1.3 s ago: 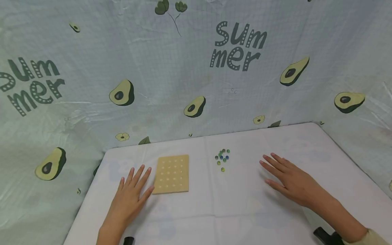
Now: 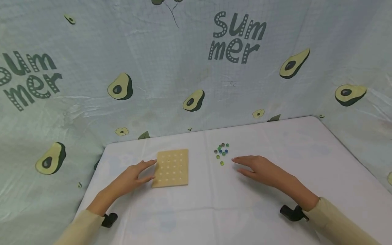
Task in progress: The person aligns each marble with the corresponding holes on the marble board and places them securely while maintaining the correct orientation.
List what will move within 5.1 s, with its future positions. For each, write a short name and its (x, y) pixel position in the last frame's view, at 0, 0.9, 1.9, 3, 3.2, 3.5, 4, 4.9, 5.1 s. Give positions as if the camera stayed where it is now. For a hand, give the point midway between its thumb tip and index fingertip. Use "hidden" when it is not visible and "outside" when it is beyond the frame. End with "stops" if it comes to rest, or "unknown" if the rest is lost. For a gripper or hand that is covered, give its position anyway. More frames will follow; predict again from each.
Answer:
yellow-green glass marble: (222, 163) (222, 163) (222, 164) (223, 163) (224, 162) (223, 161) (212, 158) (189, 151) (187, 150)
right hand: (233, 167) (222, 162) (219, 164) (221, 164) (222, 164) (220, 163) (209, 160) (188, 153) (184, 152)

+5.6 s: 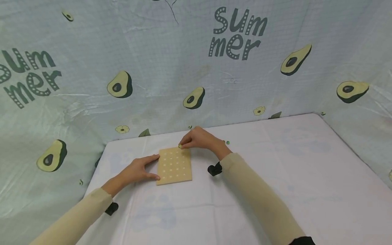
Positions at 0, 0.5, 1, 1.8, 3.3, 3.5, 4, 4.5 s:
yellow-green glass marble: (180, 146) (173, 151) (166, 151) stops
right hand: (178, 148) (170, 153) (164, 152) (162, 153) (210, 139) (219, 139) (226, 142) (225, 144)

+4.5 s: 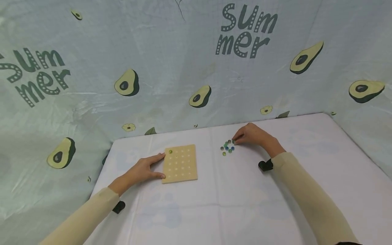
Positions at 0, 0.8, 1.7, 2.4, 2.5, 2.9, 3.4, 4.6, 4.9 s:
green glass marble: (233, 142) (234, 139) (223, 136) (213, 139) (212, 139) (203, 141) (192, 144) (177, 150) (177, 151)
right hand: (232, 143) (232, 141) (220, 137) (210, 139) (209, 140) (201, 143) (190, 145) (174, 151) (174, 151)

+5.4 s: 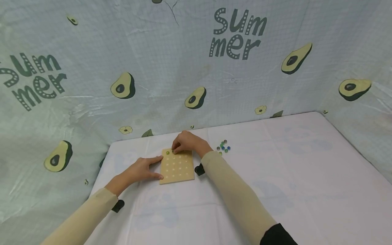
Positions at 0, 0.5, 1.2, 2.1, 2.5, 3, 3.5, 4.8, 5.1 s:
reddish-brown glass marble: (225, 141) (225, 141) hidden (225, 142) (225, 141) (224, 137) (222, 135) (202, 141) (195, 142)
right hand: (170, 152) (175, 151) (208, 141) (223, 143) (222, 142) (222, 139) (219, 136) (199, 143) (193, 143)

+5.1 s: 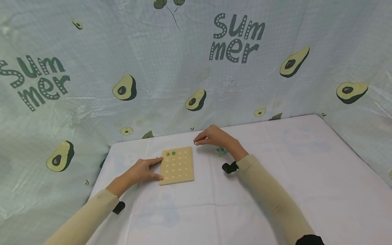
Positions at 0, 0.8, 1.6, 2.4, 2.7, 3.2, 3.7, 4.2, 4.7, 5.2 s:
reddish-brown glass marble: (195, 143) (184, 149) (178, 151) stops
right hand: (193, 144) (182, 150) (175, 152) (175, 151) (175, 151) (175, 151) (176, 150) (193, 144) (217, 146) (225, 147)

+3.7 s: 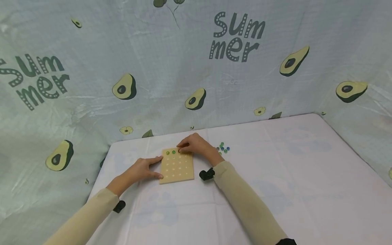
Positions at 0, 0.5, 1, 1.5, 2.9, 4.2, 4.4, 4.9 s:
dark blue glass marble: (228, 148) (228, 148) (228, 148) (228, 148) (221, 144) (199, 145) (196, 144) (191, 147)
right hand: (176, 149) (192, 143) (217, 145) (225, 146) (220, 145) (197, 146) (194, 145) (190, 148)

